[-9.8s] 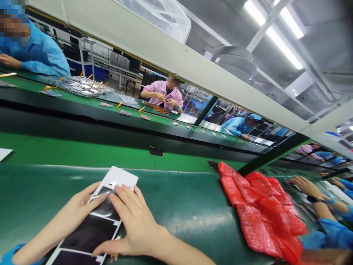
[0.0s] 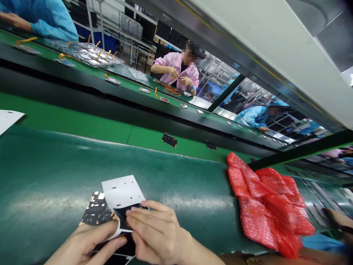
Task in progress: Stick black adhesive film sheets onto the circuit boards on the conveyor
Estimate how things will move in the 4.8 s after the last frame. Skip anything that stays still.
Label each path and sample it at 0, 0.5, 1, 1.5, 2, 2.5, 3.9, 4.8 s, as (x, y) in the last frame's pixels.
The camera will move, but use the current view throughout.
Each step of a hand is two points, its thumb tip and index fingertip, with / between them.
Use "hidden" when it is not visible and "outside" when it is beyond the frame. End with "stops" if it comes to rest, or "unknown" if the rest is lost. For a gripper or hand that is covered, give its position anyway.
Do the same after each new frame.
circuit board: (98, 211) (98, 211) (98, 211) (98, 211) (107, 212) (142, 206) (142, 209) (142, 209)
black adhesive film sheet: (127, 219) (157, 177) (125, 248) (123, 217) (157, 189) (154, 198) (143, 212) (144, 213)
right hand: (135, 236)/(118, 216) (167, 173)/(159, 178) (153, 233)/(135, 255) (140, 222)/(140, 206) (171, 192)/(168, 191) (163, 194)/(168, 202) (153, 204)/(158, 212) (153, 206)/(158, 213)

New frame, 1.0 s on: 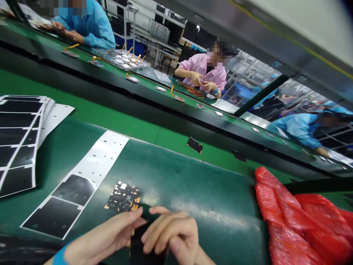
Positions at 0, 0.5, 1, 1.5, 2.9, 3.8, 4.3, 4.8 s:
circuit board: (124, 198) (124, 198) (128, 201) (158, 202) stops
black adhesive film sheet: (147, 239) (143, 209) (174, 189) (170, 197) (158, 208) stops
right hand: (173, 233)/(155, 248) (158, 217)/(158, 202) (188, 195)/(185, 194) (179, 196)/(184, 205) (168, 203)/(173, 212) stops

